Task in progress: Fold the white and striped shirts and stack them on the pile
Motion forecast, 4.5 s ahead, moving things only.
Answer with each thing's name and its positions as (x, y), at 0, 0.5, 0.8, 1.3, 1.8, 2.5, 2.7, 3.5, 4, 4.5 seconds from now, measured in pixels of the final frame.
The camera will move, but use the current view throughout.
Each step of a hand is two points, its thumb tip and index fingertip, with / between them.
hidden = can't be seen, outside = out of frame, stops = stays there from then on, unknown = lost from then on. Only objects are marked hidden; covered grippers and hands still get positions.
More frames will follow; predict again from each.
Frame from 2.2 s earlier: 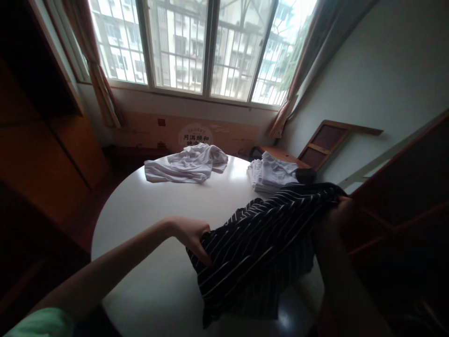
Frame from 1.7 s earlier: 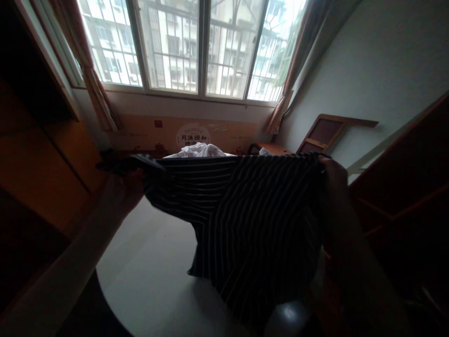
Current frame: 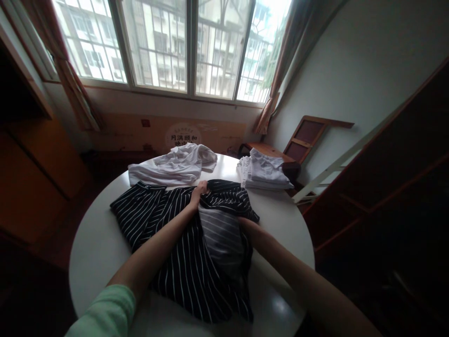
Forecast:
black shirt with white stripes: (196, 239) (210, 230) (221, 245) (210, 240) (202, 248) (205, 253) (205, 251) (202, 251) (204, 252) (206, 254)
left hand: (208, 189)/(209, 187) (190, 182)/(190, 181) (190, 183)/(190, 180) (194, 183)/(193, 179) (205, 187)/(207, 187) (203, 191)/(203, 189) (203, 189)/(205, 189) (202, 184)/(202, 181) (213, 189)/(210, 190) (213, 194)/(214, 197)

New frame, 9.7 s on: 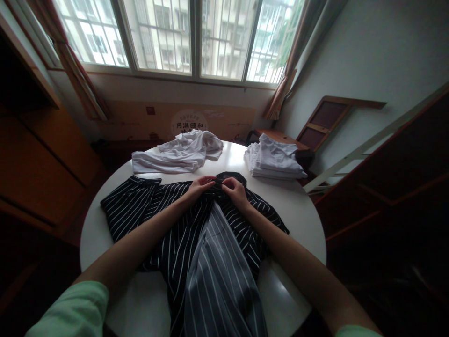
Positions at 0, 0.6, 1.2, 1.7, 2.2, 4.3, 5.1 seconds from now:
black shirt with white stripes: (210, 245) (210, 245) (210, 245) (210, 240) (208, 240) (216, 230) (223, 234)
left hand: (215, 183)/(216, 179) (215, 182)/(215, 178) (216, 191)/(212, 187) (195, 162)/(196, 156) (205, 175)/(206, 165) (197, 177)/(192, 170) (200, 192)/(202, 181)
right hand: (221, 185)/(223, 185) (222, 185)/(223, 184) (235, 189)/(231, 187) (249, 166)/(247, 168) (232, 175)/(234, 165) (273, 312)/(244, 276) (278, 187)/(276, 185)

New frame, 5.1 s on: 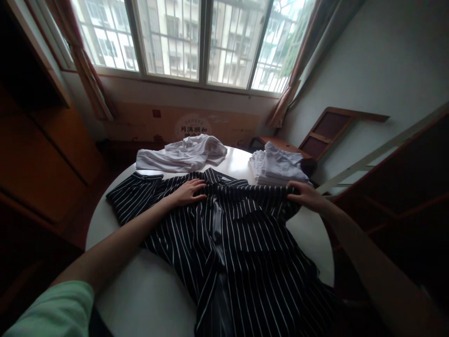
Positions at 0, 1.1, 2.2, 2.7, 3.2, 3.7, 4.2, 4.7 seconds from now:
black shirt with white stripes: (228, 242) (233, 237) (233, 240) (226, 252) (220, 250) stops
left hand: (206, 197)/(207, 186) (163, 193)/(161, 192) (195, 208)/(199, 218) (190, 255)/(194, 239) unknown
right hand: (285, 197)/(283, 194) (216, 264)/(210, 263) (213, 267)/(209, 268) (228, 260)/(238, 268) (226, 329)/(226, 286) (232, 196)/(231, 192) (222, 194)/(224, 191) (226, 195)/(225, 194)

